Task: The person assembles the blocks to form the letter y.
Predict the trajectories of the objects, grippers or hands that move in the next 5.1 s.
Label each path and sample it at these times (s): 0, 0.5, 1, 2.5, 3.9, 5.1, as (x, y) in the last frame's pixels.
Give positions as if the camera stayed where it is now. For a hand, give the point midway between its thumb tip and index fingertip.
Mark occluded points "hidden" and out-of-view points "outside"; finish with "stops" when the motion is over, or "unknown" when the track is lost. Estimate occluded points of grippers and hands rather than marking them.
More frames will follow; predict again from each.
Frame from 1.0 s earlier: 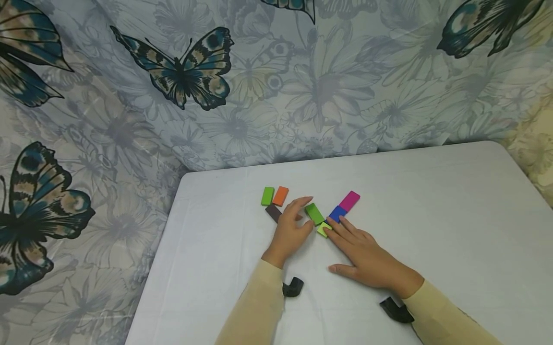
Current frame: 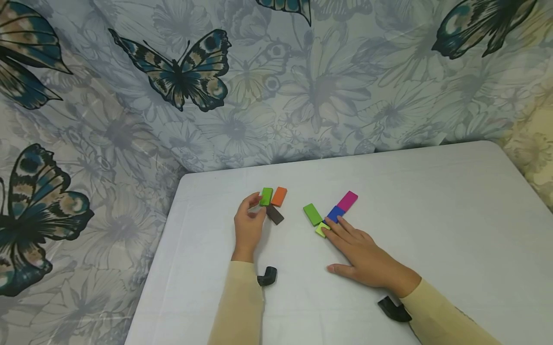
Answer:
dark brown block: (275, 215) (275, 215) (274, 215) (280, 210) (297, 191) (299, 194)
left hand: (270, 201) (274, 207) (283, 215) (287, 211) (305, 190) (301, 188)

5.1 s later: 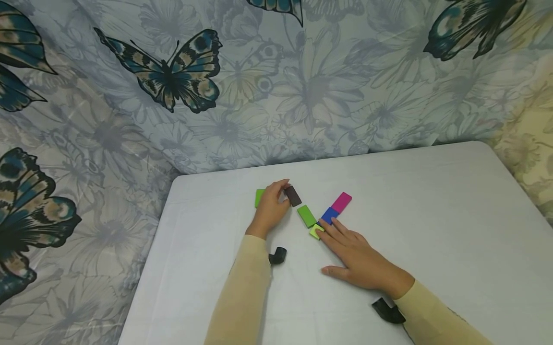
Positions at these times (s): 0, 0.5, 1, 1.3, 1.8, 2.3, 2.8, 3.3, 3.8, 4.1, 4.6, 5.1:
orange block: (273, 198) (273, 198) (273, 198) (273, 198) (273, 198) (273, 198) (271, 202) (271, 200) (277, 202) (278, 204) (276, 205) (279, 211)
left hand: (295, 189) (297, 190) (298, 193) (299, 193) (289, 191) (275, 200) (275, 208) (278, 205) (279, 204) (282, 206) (280, 207) (281, 213)

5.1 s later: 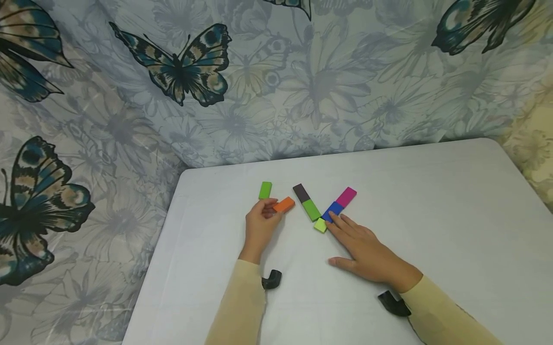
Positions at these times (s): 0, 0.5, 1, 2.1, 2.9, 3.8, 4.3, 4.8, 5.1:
orange block: (284, 205) (285, 215) (297, 231) (306, 241) (311, 237) stops
left hand: (287, 207) (287, 218) (299, 232) (311, 239) (314, 237) (314, 236) (315, 237) (315, 236) (314, 232)

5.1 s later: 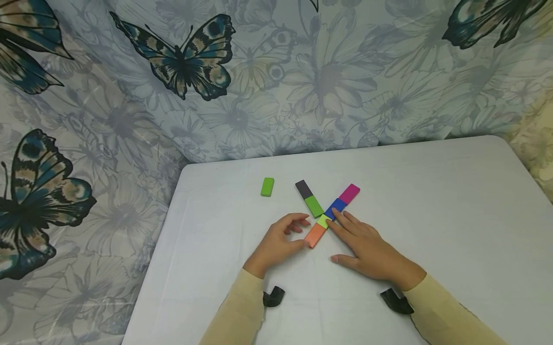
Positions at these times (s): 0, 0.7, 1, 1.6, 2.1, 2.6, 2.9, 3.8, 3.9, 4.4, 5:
left hand: (317, 229) (287, 201) (266, 189) (243, 178) (269, 185) (272, 189) (271, 189) (277, 192) (278, 192) stops

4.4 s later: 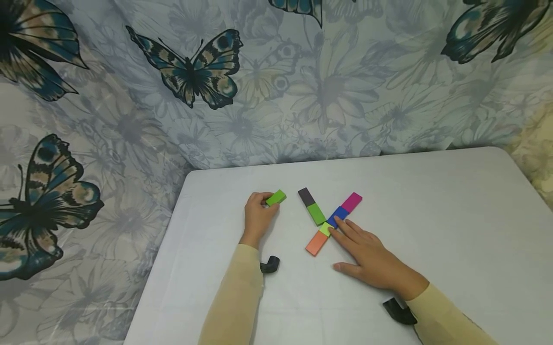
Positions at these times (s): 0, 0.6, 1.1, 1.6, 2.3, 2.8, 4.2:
green block: (276, 198) (278, 199) (276, 203) (279, 214) (285, 239) (294, 257) (302, 262)
left hand: (283, 199) (285, 200) (284, 205) (287, 215) (292, 240) (302, 259) (307, 262)

